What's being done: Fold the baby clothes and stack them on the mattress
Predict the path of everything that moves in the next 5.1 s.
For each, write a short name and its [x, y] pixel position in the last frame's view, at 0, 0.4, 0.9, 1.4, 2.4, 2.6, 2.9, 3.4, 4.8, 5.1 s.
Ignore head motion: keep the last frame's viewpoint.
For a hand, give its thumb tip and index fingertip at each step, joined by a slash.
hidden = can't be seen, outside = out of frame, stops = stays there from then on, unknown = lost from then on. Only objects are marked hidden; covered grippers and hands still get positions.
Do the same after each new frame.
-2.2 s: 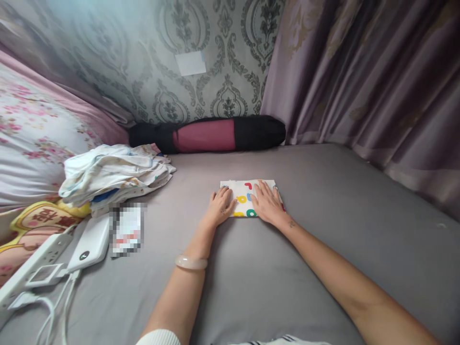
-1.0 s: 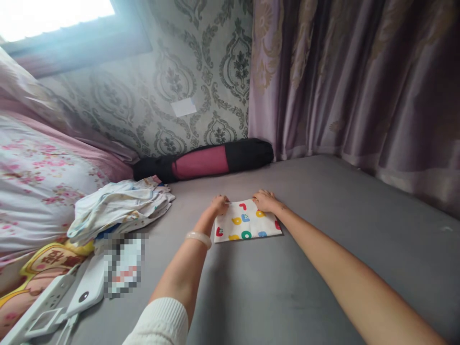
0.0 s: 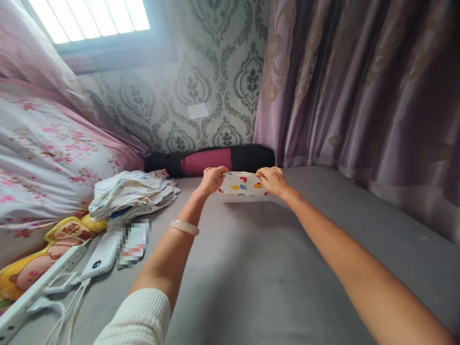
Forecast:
white baby garment with colorful letters: [243, 184] [242, 203] [242, 215] stops
left hand: [222, 177]/[228, 174] [220, 207]/[229, 204] [218, 236]/[232, 229] [238, 213]/[236, 206] [240, 209]/[240, 204] [240, 210]/[242, 201] [241, 210]/[243, 202] [240, 209]/[237, 201] [228, 208]/[224, 202] [228, 207]/[224, 202]
right hand: [260, 177]/[255, 178] [263, 209]/[256, 209] [261, 232]/[252, 229] [247, 209]/[244, 203] [245, 210]/[242, 202] [246, 210]/[244, 201] [246, 210]/[244, 201] [248, 209]/[249, 201] [257, 208]/[260, 200] [257, 207]/[260, 199]

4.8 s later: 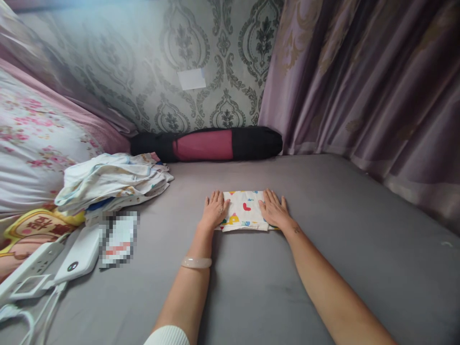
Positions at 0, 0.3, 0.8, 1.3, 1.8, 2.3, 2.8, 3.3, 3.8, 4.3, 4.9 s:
right hand: [261, 202]/[264, 192] [261, 200]/[264, 191] [255, 201]/[260, 192] [248, 204]/[252, 193] [247, 205]/[249, 193] [239, 204]/[242, 193] [229, 205]/[233, 193] [227, 204]/[231, 193] unknown

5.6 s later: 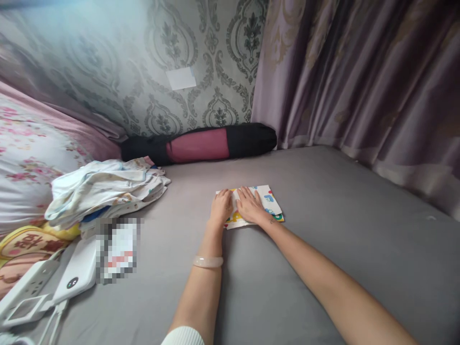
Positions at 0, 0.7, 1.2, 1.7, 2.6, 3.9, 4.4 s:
white baby garment with colorful letters: [247, 206] [247, 206] [247, 206] [251, 207] [248, 207] [387, 200] [380, 202]
left hand: [229, 199]/[234, 194] [238, 201]/[239, 195] [236, 200]/[233, 192] [230, 198]/[224, 192] [226, 199]/[218, 204] [358, 200]/[357, 203] [348, 204]/[348, 204]

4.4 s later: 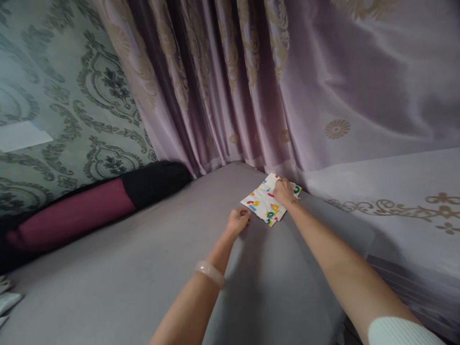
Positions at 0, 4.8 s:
left hand: [248, 213]/[250, 212] outside
right hand: [278, 189]/[278, 185] [179, 299]/[169, 282]

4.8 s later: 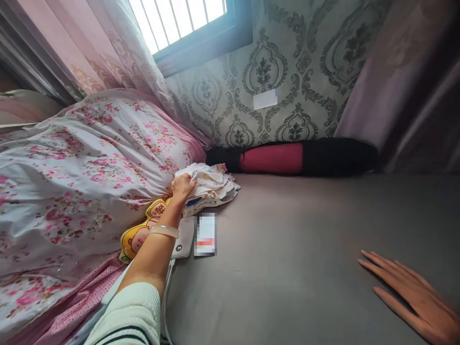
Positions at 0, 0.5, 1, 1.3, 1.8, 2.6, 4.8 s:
white baby top with blue trim: [200, 178] [222, 172] [367, 183] [394, 172] [346, 202] [367, 222] [378, 210]
left hand: [195, 181]/[192, 180] [224, 151]/[221, 151] [338, 126]/[330, 113] [394, 127]/[405, 99] [321, 153]/[319, 148] [326, 191]/[318, 187] unknown
right hand: [374, 290]/[357, 263] [374, 292]/[356, 263] [424, 238]/[401, 234] [396, 216]/[411, 201] [396, 190]/[395, 194] [437, 193]/[425, 195] outside/[426, 189]

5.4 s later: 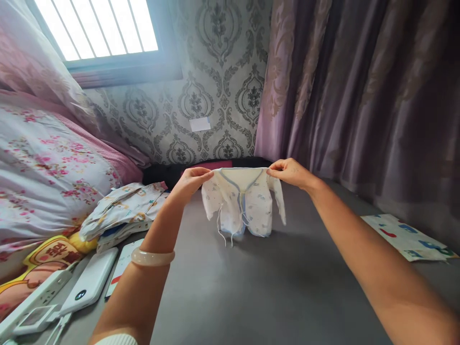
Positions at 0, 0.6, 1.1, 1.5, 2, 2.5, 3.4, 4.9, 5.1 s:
white baby top with blue trim: [241, 200] [242, 209] [238, 195] [241, 226] [248, 276] [248, 277] [246, 239] [244, 232] [245, 233]
left hand: [216, 175]/[217, 178] [216, 174]/[216, 177] [214, 171]/[215, 172] [200, 194]/[205, 190] [218, 220]/[219, 223] [227, 227]/[228, 229] [230, 204]/[230, 205] [198, 228]/[196, 234] [199, 223]/[198, 223]
right hand: [265, 174]/[267, 178] [262, 174]/[261, 177] [263, 167]/[262, 170] [278, 189]/[272, 188] [266, 219]/[266, 224] [258, 226]/[257, 229] [256, 205]/[254, 208] [294, 221]/[299, 229] [293, 214]/[292, 217]

